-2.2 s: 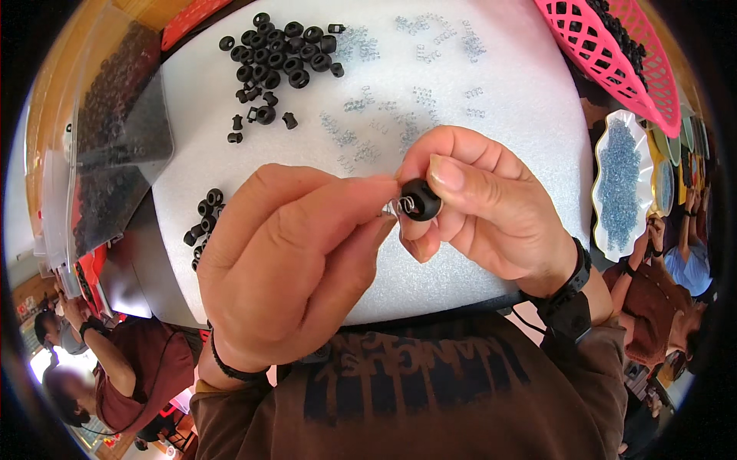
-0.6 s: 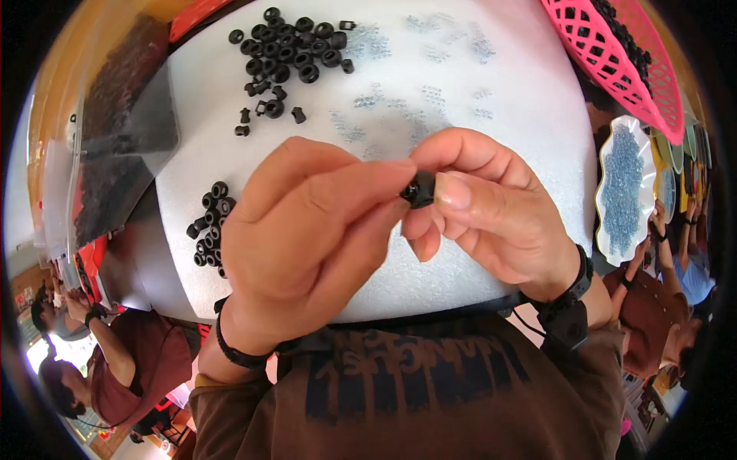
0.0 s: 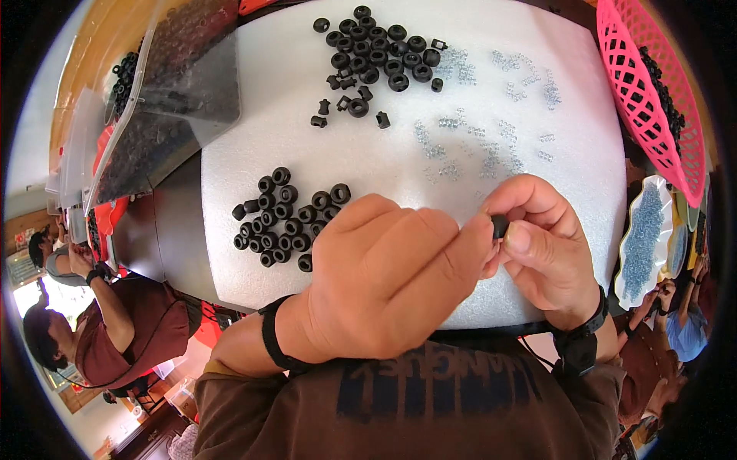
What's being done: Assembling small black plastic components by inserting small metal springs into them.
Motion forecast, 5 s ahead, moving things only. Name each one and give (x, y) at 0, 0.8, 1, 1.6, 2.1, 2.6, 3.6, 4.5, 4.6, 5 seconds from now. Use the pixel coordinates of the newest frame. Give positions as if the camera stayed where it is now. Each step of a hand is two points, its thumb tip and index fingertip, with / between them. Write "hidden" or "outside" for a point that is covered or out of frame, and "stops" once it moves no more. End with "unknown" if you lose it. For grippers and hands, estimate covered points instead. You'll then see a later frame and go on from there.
round black plastic housing: (499, 227) (536, 216) (527, 222) (513, 220) (514, 204) (514, 206) (504, 215) (499, 217) (499, 219) (509, 213)
small metal spring: hidden hidden (520, 221) (506, 222) (506, 205) (507, 207) hidden hidden hidden hidden
small black plastic plunger: (319, 121) (315, 120) (345, 141) (477, 229) (469, 228) (461, 219) (492, 216) (488, 213) (489, 214) (502, 203)
left hand: (444, 250)/(481, 225) (313, 129)/(307, 118) (339, 155)/(332, 141) (452, 238)/(459, 215) (445, 232)/(458, 223) (446, 223)/(453, 204) (476, 233)/(477, 202) (462, 225)/(482, 205) (462, 224)/(487, 203) (469, 219)/(497, 188)
right hand: (519, 228)/(491, 205) (570, 210)/(526, 197) (557, 211)/(514, 204) (545, 211)/(505, 204) (548, 195)/(508, 187) (550, 197)/(507, 185) (535, 204)/(497, 196) (524, 220)/(494, 208) (524, 222)/(494, 209) (540, 217)/(507, 203)

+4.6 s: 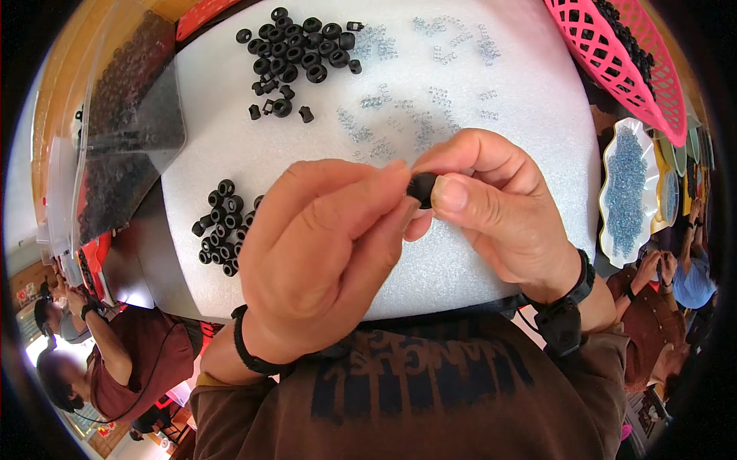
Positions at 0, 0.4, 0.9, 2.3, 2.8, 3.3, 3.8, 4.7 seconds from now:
round black plastic housing: (424, 190) (431, 182) (455, 163) (442, 175) (440, 177) (443, 181) (445, 193) (445, 180)
small black plastic plunger: (410, 186) (420, 172) (435, 154) (429, 165) (432, 159) (437, 166) hidden hidden
left hand: (386, 203)/(400, 175) (390, 197)/(406, 157) (403, 174)/(409, 133) (414, 192)/(424, 131) (418, 194)/(421, 131) (427, 202)/(427, 139) (426, 206)/(432, 150) (416, 199)/(430, 135)
right hand: (451, 189)/(420, 181) (467, 179)/(430, 171) (490, 156)/(452, 146) (473, 158)/(433, 165) (467, 162)/(423, 170) (474, 168)/(427, 168) (477, 166)/(417, 179) (477, 162)/(423, 159)

